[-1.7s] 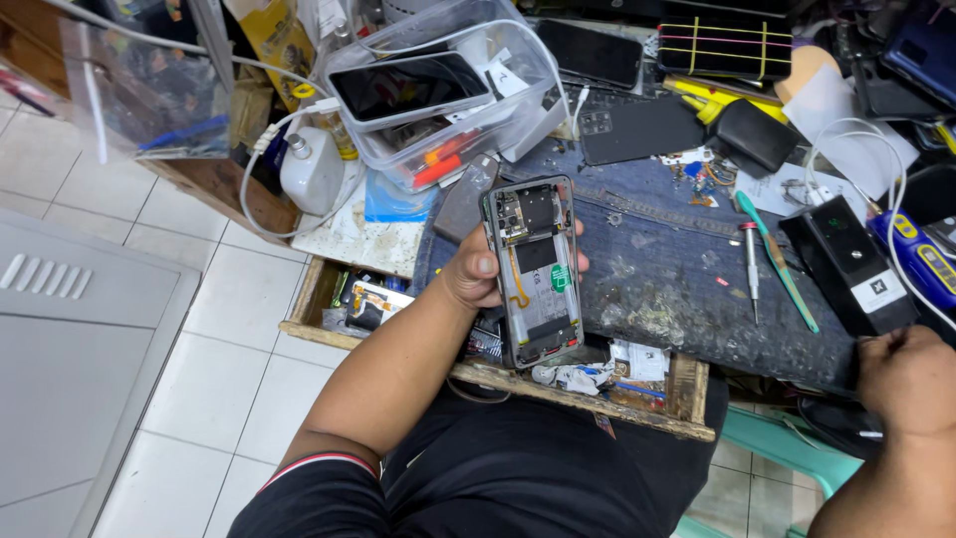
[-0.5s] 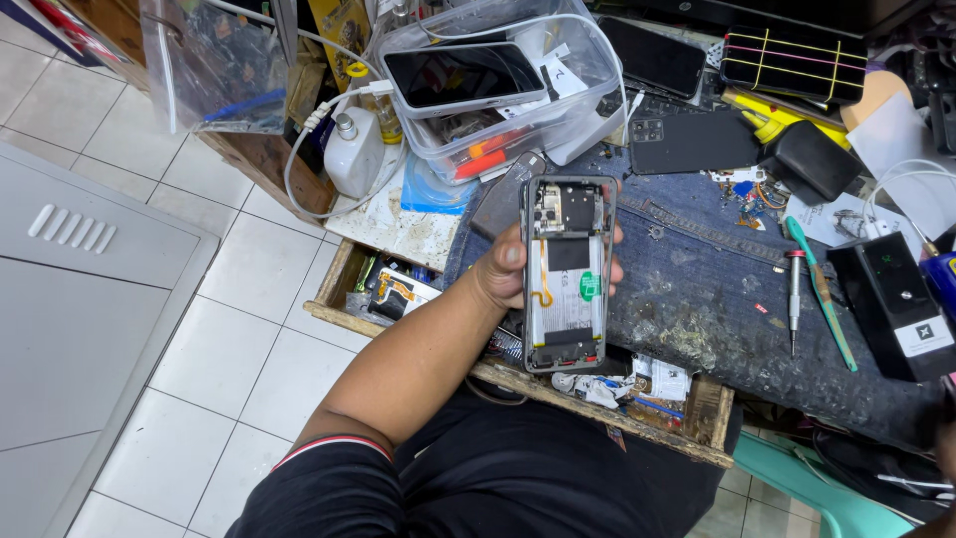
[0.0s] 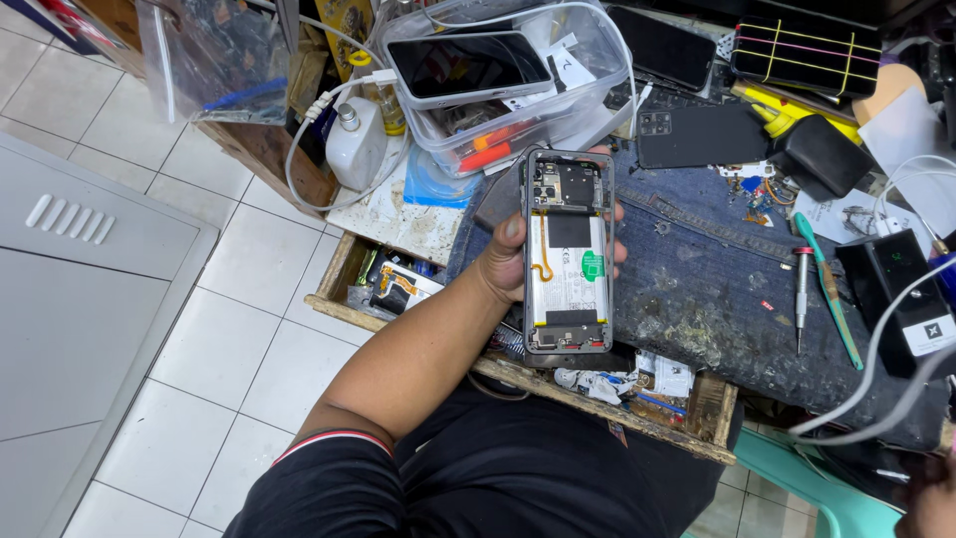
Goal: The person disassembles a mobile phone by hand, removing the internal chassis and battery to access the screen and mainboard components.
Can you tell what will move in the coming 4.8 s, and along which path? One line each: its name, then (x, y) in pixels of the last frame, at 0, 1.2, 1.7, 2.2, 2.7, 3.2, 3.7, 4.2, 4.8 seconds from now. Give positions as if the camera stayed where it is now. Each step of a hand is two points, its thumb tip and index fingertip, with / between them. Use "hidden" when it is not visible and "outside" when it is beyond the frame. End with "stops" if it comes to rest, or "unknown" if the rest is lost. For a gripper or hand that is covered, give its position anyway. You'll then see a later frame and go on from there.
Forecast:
opened phone body with battery: (568, 254) (605, 440) (609, 440) (611, 442) (609, 447) (609, 445) (606, 447) stops
gray phone chassis frame: (569, 253) (610, 443) (614, 443) (618, 448) (618, 452) (615, 449) (607, 450) stops
pink tweezers: hidden (713, 386) (723, 393) (734, 401) (735, 398) (709, 396) (686, 403) hidden hidden
long white cable: (874, 351) (860, 321) stops
left hand: (516, 223)/(603, 155) (565, 412)/(671, 362) (568, 413)/(672, 361) (575, 422)/(676, 368) (581, 422)/(672, 365) (572, 411)/(671, 367) (564, 410)/(669, 367) stops
right hand: outside/(919, 424) (691, 402)/(700, 377) (708, 407)/(703, 384) (738, 420)/(712, 393) (756, 419)/(712, 395) (688, 399)/(693, 391) (668, 407)/(681, 393) (663, 412)/(677, 400) (662, 406)/(667, 396)

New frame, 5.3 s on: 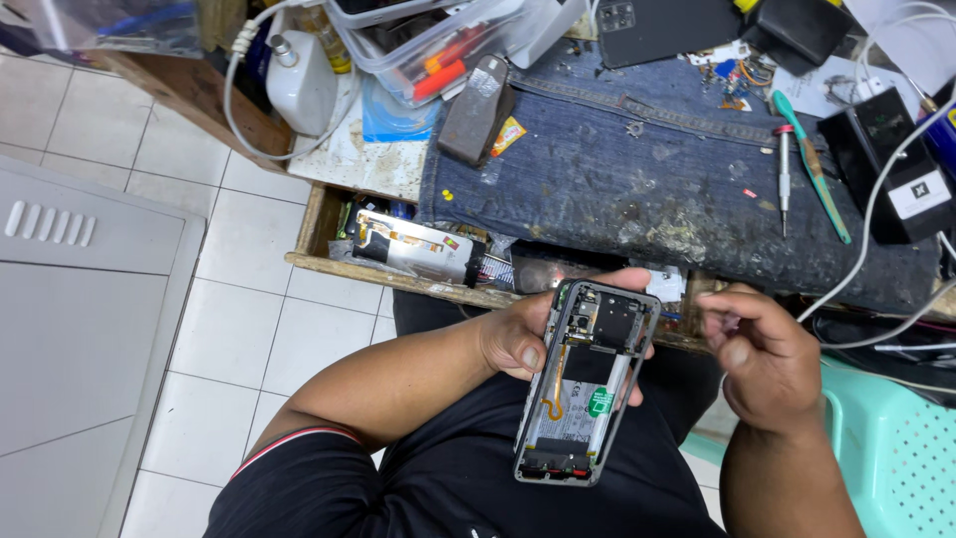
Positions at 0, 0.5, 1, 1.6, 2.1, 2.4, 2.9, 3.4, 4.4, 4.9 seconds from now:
gray phone chassis frame: (589, 384) (591, 374) (597, 387) (601, 390) (606, 394) (606, 395) (603, 391) (602, 384) stops
pink tweezers: (724, 321) (675, 305) (678, 308) (703, 294) (723, 291) (708, 300) (696, 299) (689, 295) (681, 300) (676, 302)
left hand: (534, 356)/(645, 280) (538, 353)/(631, 268) (544, 370)/(641, 275) (547, 372)/(645, 285) (552, 378)/(652, 290) (548, 378)/(651, 295) (547, 373)/(652, 286) (550, 363)/(648, 285) (551, 360)/(650, 290) (548, 355)/(649, 290)
right hand: (717, 342)/(709, 302) (652, 322)/(647, 278) (682, 332)/(656, 297) (719, 296)/(706, 268) (731, 305)/(726, 272) (720, 314)/(715, 277) (712, 312)/(711, 278) (711, 306)/(703, 275) (702, 310)/(697, 286) (692, 305)/(677, 287)

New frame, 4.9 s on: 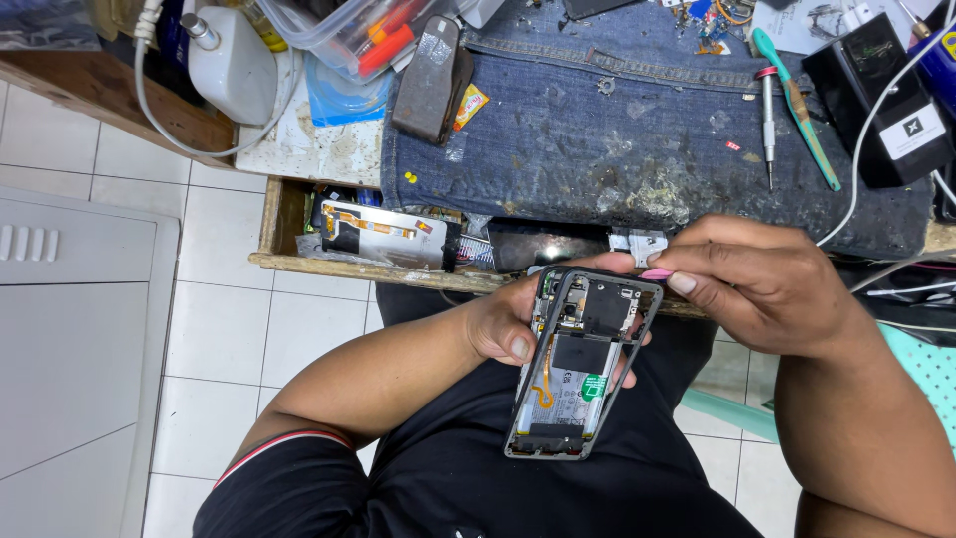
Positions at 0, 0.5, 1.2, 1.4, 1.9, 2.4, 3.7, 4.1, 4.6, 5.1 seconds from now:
opened phone body with battery: (574, 362) (583, 363) (580, 372) (578, 374) (578, 371) (578, 329) (570, 324) (576, 316) (580, 337) (584, 342)
gray phone chassis frame: (584, 365) (595, 365) (599, 376) (598, 380) (595, 375) (586, 335) (575, 329) (582, 319) (612, 345) (611, 351)
pink tweezers: (657, 275) (671, 270) (672, 280) (670, 281) hidden hidden (754, 277) (621, 311) (677, 276) (676, 290)
left hand: (524, 345)/(628, 264) (541, 352)/(633, 263) (562, 367)/(637, 271) (561, 370)/(641, 272) (555, 362)/(640, 267) (539, 271)/(621, 233) (543, 248)/(622, 262) (539, 239)/(609, 218) (586, 343)/(615, 224) (593, 357)/(621, 235)
right hand: (674, 277)/(657, 260) (684, 275)/(670, 260) (681, 283)/(670, 267) (677, 285)/(665, 268) (676, 286)/(661, 272) (695, 290)/(688, 260) (739, 291)/(779, 280) (628, 326)/(645, 298) (658, 301)/(665, 279) (661, 315)/(663, 284)

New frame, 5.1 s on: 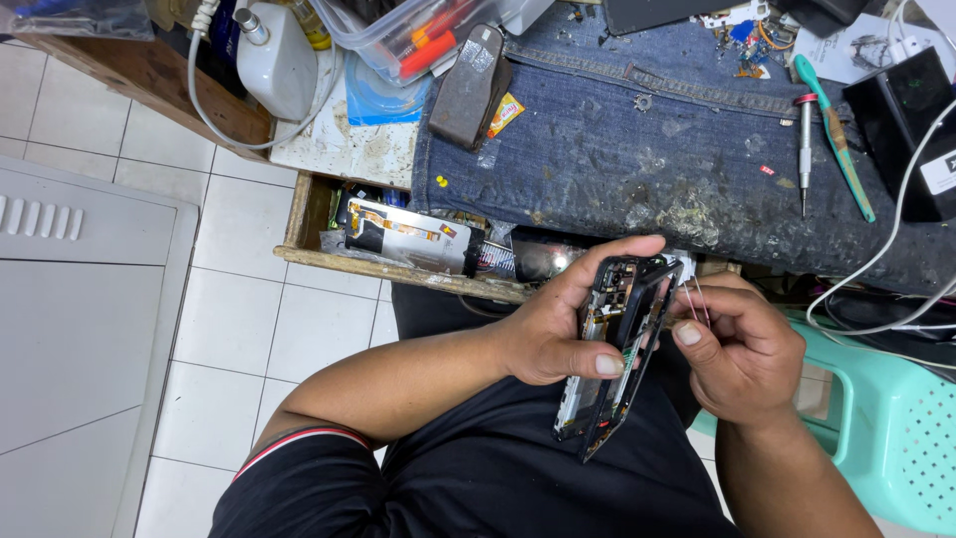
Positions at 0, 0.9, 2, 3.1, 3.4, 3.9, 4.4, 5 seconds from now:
opened phone body with battery: (605, 348) (588, 336) (565, 346) (558, 359) (559, 357) (556, 366) stops
gray phone chassis frame: (630, 360) (604, 364) (571, 351) (562, 369) (564, 366) (559, 372) stops
pink tweezers: (698, 303) (754, 288) (677, 258) (700, 268) (699, 270) stops
left hand: (614, 363)/(646, 246) (603, 348)/(675, 268) (565, 299)/(676, 304) (579, 312)/(677, 324) (585, 311)/(675, 327) (594, 328)/(674, 346) (586, 310)/(673, 340) (586, 310)/(671, 344)
right hand: (682, 328)/(685, 297) (774, 296)/(755, 256) (697, 276)/(687, 242) (717, 299)/(685, 266) (712, 302)/(681, 265) (730, 291)/(679, 279) (727, 287)/(686, 277) (719, 298)/(682, 274)

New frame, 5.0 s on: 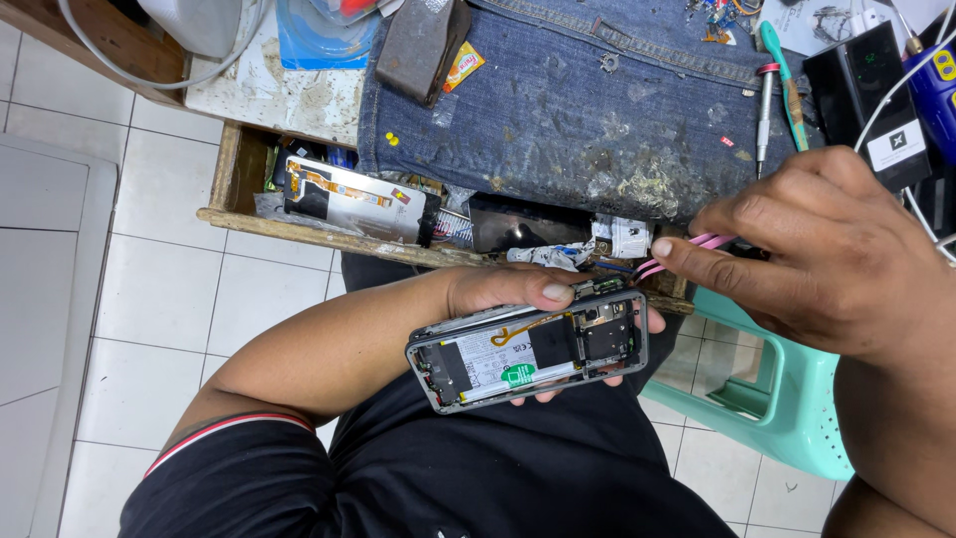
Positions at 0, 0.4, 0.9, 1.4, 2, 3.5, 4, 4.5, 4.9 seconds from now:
opened phone body with battery: (526, 345) (527, 351) (529, 348) (530, 328) (562, 277) (635, 49) (624, 50) (631, 45) (616, 53)
gray phone chassis frame: (527, 353) (528, 360) (530, 354) (534, 336) (576, 285) (621, 97) (589, 94) (580, 89) (562, 93)
pink tweezers: (681, 254) (673, 267) (669, 262) (707, 251) (701, 147) (805, 94) stops
left hand: (564, 292)/(647, 323) (572, 300)/(651, 327) (570, 290)/(650, 328) (546, 263)/(636, 281) (553, 225)/(639, 189) outside outside outside outside
right hand: (700, 276)/(664, 251) (695, 281)/(652, 257) (686, 282)/(648, 269) (705, 264)/(721, 242) (685, 156)/(700, 138) (574, 157)/(681, 91) (588, 184)/(619, 119) (577, 179)/(602, 119) (563, 177)/(580, 116)

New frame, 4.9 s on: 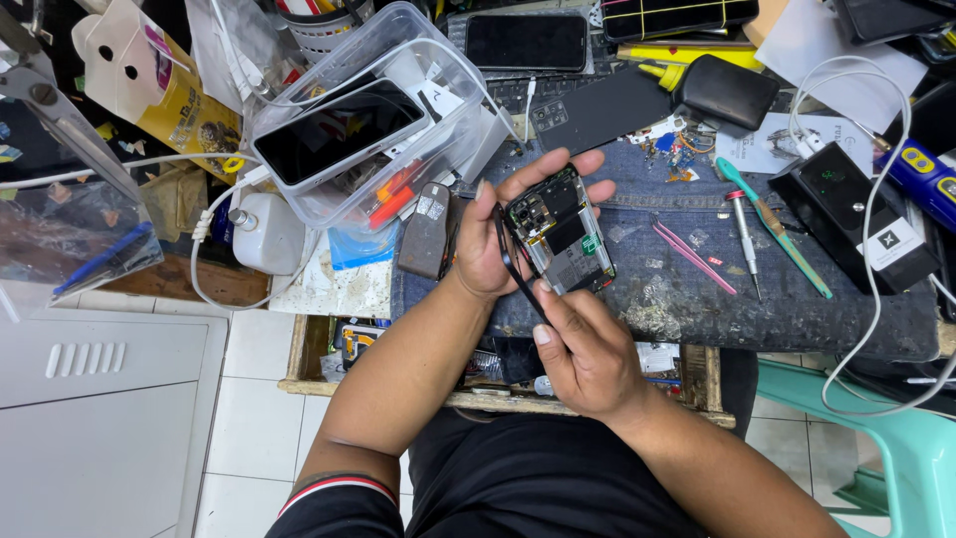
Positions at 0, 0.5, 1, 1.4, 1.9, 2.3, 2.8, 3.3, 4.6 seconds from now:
opened phone body with battery: (559, 233) (562, 246) (566, 238) (597, 225) (597, 232) (600, 238) (598, 245) (592, 251) (576, 243)
gray phone chassis frame: (523, 269) (511, 280) (510, 282) (533, 274) (529, 276) (556, 296) (542, 302) (546, 306) (551, 303)
left hand: (478, 181)/(565, 154) (473, 183)/(567, 171) (490, 177)/(575, 151) (552, 196)/(581, 168) (495, 153)/(527, 185) (522, 238)/(533, 220) (542, 232)/(582, 203) (524, 259)/(555, 206) (529, 237)/(544, 206)
right hand: (539, 327)/(540, 284) (669, 308)/(635, 281) (557, 304)/(618, 199) (602, 289)/(629, 181) (608, 286)/(629, 188) (614, 294)/(624, 194) (617, 293)/(618, 217) (612, 297)/(617, 222) (604, 287)/(602, 253)

